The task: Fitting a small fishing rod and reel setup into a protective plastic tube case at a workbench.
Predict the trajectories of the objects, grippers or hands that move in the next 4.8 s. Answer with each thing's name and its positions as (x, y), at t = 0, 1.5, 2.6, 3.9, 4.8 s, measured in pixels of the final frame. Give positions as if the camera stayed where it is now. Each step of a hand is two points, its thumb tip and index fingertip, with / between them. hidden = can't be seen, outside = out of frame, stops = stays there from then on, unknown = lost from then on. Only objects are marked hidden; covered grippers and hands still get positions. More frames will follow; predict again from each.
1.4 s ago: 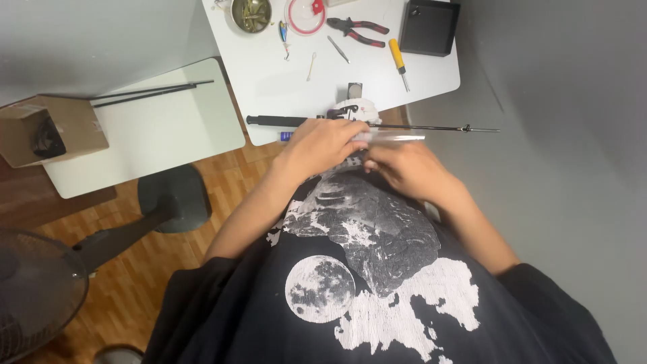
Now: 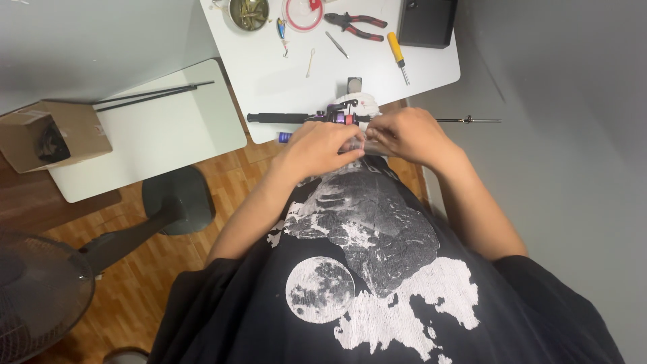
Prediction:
clear plastic tube with blue end: (354, 145) (350, 161) (352, 164) (351, 155) (349, 158)
pink fishing line: (363, 142) (358, 160) (359, 165) (362, 154) (357, 158)
left hand: (361, 153)/(358, 141) (350, 171)/(349, 158) (353, 173)/(355, 160) (361, 158)/(347, 145) (350, 169)/(344, 150)
right hand: (374, 135)/(372, 132) (371, 155)/(364, 152) (372, 125)/(368, 118) (378, 168)/(386, 149) (377, 161)/(388, 155)

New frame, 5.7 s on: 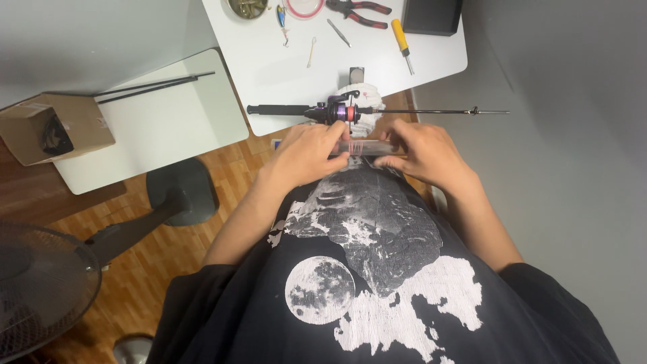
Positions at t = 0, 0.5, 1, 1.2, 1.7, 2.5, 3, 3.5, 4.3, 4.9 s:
right hand: (376, 167)/(390, 140) (373, 161)/(381, 129) (385, 136)/(395, 133) (380, 154)/(386, 130) (375, 163)/(381, 129) (381, 150)/(387, 128) (377, 159)/(391, 128) (376, 155)/(380, 128) (378, 152)/(385, 128) (382, 149)/(387, 125)

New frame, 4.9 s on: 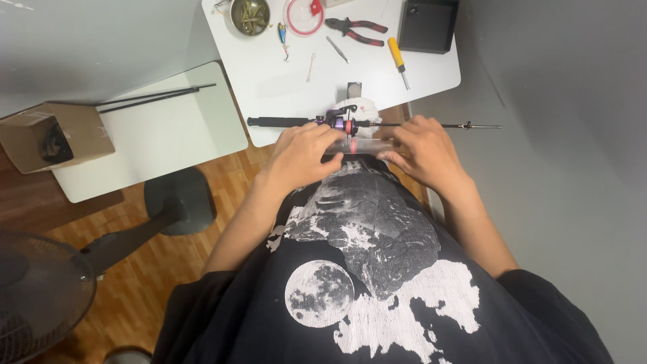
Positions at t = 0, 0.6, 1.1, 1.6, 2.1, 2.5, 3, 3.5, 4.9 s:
clear plastic tube with blue end: (352, 147) (352, 143) (350, 126) (353, 124) (356, 159) (354, 165) (352, 166) (353, 157) (353, 117)
pink fishing line: (353, 147) (353, 143) (348, 127) (351, 126) (360, 156) (359, 163) (356, 164) (349, 156) (342, 121)
left hand: (340, 156)/(341, 140) (340, 155)/(338, 132) (337, 138)/(332, 125) (338, 136)/(341, 119) (342, 164)/(354, 153) (347, 173)/(353, 161) (343, 172)/(349, 159) (335, 159)/(342, 152) (351, 131)/(345, 116)
right hand: (379, 160)/(384, 137) (379, 151)/(385, 136) (406, 119)/(433, 91) (359, 143)/(356, 133) (370, 120)/(369, 129) (371, 115)/(367, 119) (420, 86)/(416, 92) (487, 52)/(480, 62) (361, 137)/(365, 123)

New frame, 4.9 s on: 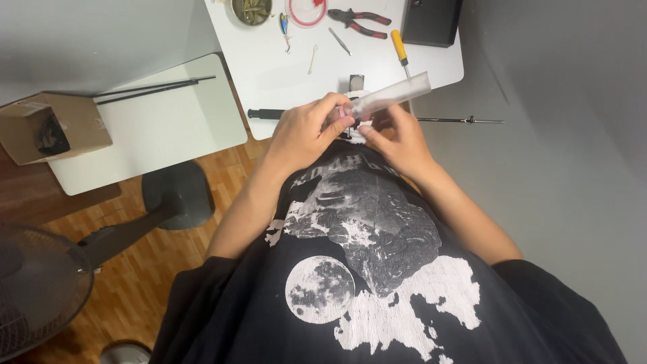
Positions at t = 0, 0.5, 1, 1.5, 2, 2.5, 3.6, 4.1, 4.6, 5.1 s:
clear plastic tube with blue end: (356, 107) (347, 104) (357, 134) (351, 113) (343, 103) (359, 140) (360, 100) (361, 106) (350, 108) (363, 123)
pink fishing line: (344, 111) (341, 106) (345, 111) (349, 115) (359, 158) (360, 140) (351, 102) (357, 107) (351, 109) (363, 123)
left hand: (353, 121)/(348, 106) (352, 116)/(343, 97) (358, 147)/(356, 132) (355, 127)/(356, 101) (343, 116)/(346, 96) (360, 152)/(367, 135) (361, 112)/(358, 88) (364, 119)/(356, 95) (355, 121)/(351, 100) (365, 136)/(364, 117)
right hand: (362, 129)/(367, 115) (370, 133)/(371, 129) (365, 133)/(376, 112) (369, 137)/(368, 136) (372, 190)/(373, 183) (433, 33)/(425, 42) (404, 158)/(406, 120) (370, 114)/(365, 109) (368, 141)/(371, 135) (378, 116)/(378, 115)

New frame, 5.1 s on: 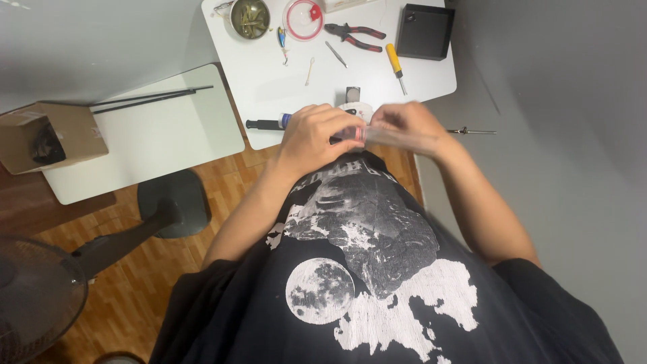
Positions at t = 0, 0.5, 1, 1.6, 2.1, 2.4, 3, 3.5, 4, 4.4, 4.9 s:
clear plastic tube with blue end: (360, 133) (349, 122) (360, 135) (363, 148) (351, 131) (360, 151) (351, 130) (355, 143) (356, 147) (359, 149) (354, 143)
pink fishing line: (360, 133) (351, 124) (358, 134) (366, 148) (352, 131) (362, 152) (352, 132) (359, 143) (359, 146) (361, 148) (357, 144)
left hand: (362, 147)/(361, 128) (351, 132)/(356, 114) (359, 147)/(357, 128) (362, 157)/(367, 141) (349, 140)/(352, 125) (358, 161)/(363, 147) (349, 137)/(355, 121) (350, 150)/(355, 134) (361, 161)/(361, 136) (361, 158)/(366, 142) (364, 154)/(356, 137)
right hand: (375, 126)/(375, 125) (365, 167)/(366, 161) (370, 123)/(364, 126) (370, 133)/(377, 125) (364, 165)/(365, 161) (374, 136)/(377, 130) (356, 157)/(355, 165) (366, 144)/(370, 139) (372, 139)/(372, 139) (372, 138)/(375, 134) (371, 164)/(364, 135)

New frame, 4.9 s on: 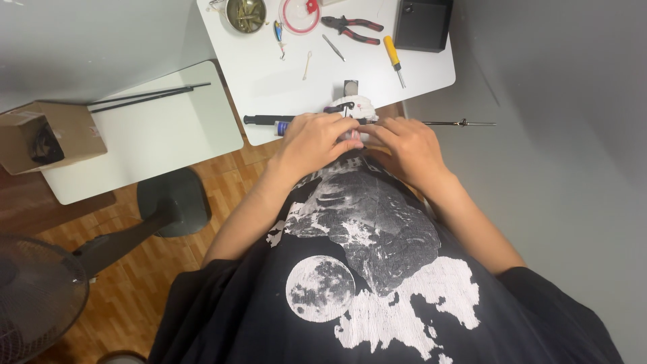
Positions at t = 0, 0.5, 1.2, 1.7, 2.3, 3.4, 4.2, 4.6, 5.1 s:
left hand: (362, 146)/(355, 129) (365, 158)/(359, 136) (360, 150)/(349, 139) (361, 166)/(361, 124) (359, 147)/(358, 119) (350, 139)/(360, 109) (346, 134)/(347, 114) (345, 133)/(343, 119) (344, 141)/(341, 123)
right hand: (370, 156)/(362, 128) (366, 154)/(366, 135) (370, 164)/(373, 127) (380, 143)/(376, 132) (382, 142)/(384, 123) (385, 135)/(386, 118) (390, 124)/(396, 118) (383, 134)/(393, 118) (382, 127)/(388, 113)

